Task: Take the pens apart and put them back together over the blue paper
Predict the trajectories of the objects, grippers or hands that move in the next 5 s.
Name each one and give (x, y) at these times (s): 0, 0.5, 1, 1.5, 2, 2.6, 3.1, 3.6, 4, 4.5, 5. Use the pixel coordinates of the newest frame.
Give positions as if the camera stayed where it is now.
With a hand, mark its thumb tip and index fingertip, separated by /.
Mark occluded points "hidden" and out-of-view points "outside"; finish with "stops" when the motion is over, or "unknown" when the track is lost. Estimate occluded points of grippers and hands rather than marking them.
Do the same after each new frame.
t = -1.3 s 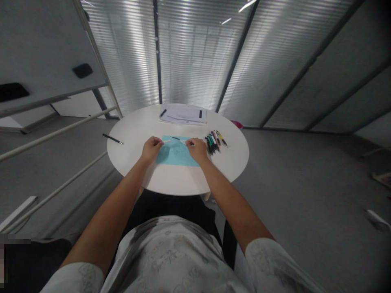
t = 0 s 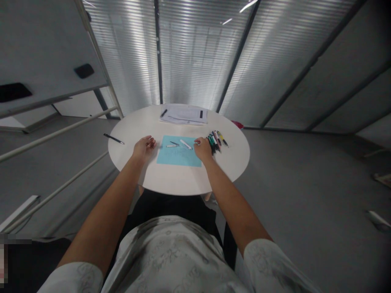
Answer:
thin pen ink refill: (175, 143) (175, 143) (175, 143) (175, 143) (178, 146) (181, 138) (180, 143) (182, 142) (181, 143) (180, 144) (178, 145)
left hand: (151, 138)/(149, 137) (152, 139)/(149, 137) (166, 148)/(166, 143) (169, 151)/(170, 146) (169, 150)/(169, 149) (171, 153)/(172, 149) (169, 148)/(168, 146) stops
right hand: (197, 144)/(195, 142) (196, 145)/(194, 142) (191, 145)/(188, 142) (185, 148)/(184, 147) (185, 147)/(185, 147) (191, 142)/(185, 139) (186, 141)/(187, 141) (188, 138)/(191, 138) (187, 140)/(189, 140) (185, 142)/(187, 141) (181, 144)/(183, 144)

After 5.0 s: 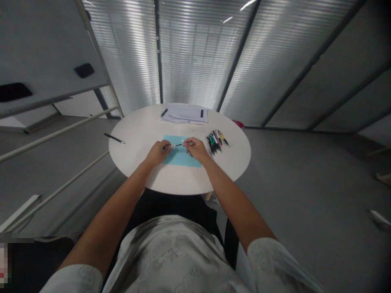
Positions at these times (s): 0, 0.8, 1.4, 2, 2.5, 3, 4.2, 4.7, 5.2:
right hand: (182, 144)/(184, 143) (182, 141)/(182, 141) (186, 148)/(185, 145) (197, 137)/(194, 138) (197, 137)/(194, 138) (189, 139)/(187, 139) (186, 139)/(186, 143) stops

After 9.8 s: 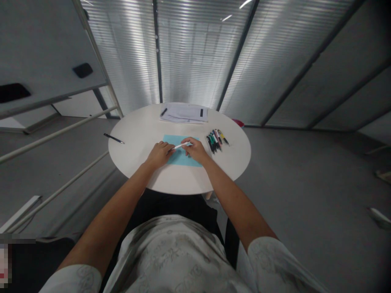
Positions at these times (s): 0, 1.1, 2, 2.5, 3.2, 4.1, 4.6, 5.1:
white pen front section: (173, 148) (172, 147) (172, 146) (171, 144) (173, 144) (183, 141) (184, 142) (183, 144)
white pen barrel: (183, 145) (181, 146) (181, 145) (182, 142) (185, 139) (194, 138) stops
right hand: (181, 146)/(182, 144) (182, 140)/(185, 147) (184, 139)/(185, 144) (191, 134)/(190, 138) (189, 136)/(192, 134) (198, 135)/(201, 131) stops

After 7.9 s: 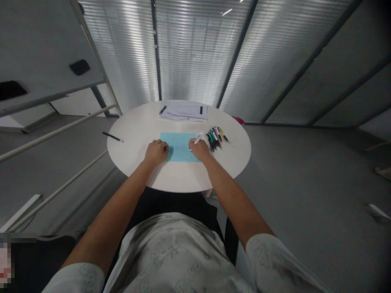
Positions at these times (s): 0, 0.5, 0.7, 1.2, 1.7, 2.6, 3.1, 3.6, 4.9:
left hand: (166, 149)/(168, 148) (166, 149)/(168, 149) (166, 149)/(168, 149) (166, 149)/(168, 149) (167, 149)/(168, 149) (166, 148)/(168, 149) (167, 149)/(168, 149) (155, 138)/(157, 136) (123, 140)/(119, 136)
right hand: (191, 143)/(190, 148) (193, 139)/(197, 128) (193, 135)/(196, 127) (194, 137)/(195, 127) (200, 133)/(206, 125) (209, 141)/(205, 137) (207, 141)/(205, 141) (192, 144)/(187, 142) (190, 146)/(186, 147)

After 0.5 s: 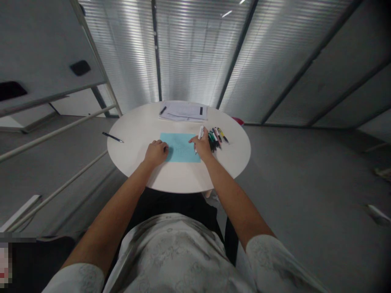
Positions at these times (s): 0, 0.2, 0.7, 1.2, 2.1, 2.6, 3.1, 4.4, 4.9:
black pen: (113, 137) (113, 137) (113, 137) (113, 137) (113, 137) (113, 137) (113, 137) (115, 132) (178, 139)
left hand: (166, 149)/(168, 149) (166, 149)/(168, 149) (166, 149)/(168, 149) (167, 149)/(168, 149) (166, 149)/(168, 149) (167, 149)/(168, 149) (155, 138)/(157, 136) (123, 140)/(119, 137) (173, 141)/(176, 140)
right hand: (193, 139)/(196, 128) (193, 136)/(196, 127) (194, 137)/(195, 128) (200, 134)/(206, 126) (209, 141)/(205, 138) (207, 141)/(205, 141) (192, 144)/(187, 143) (190, 146)/(185, 147) (195, 132)/(191, 133)

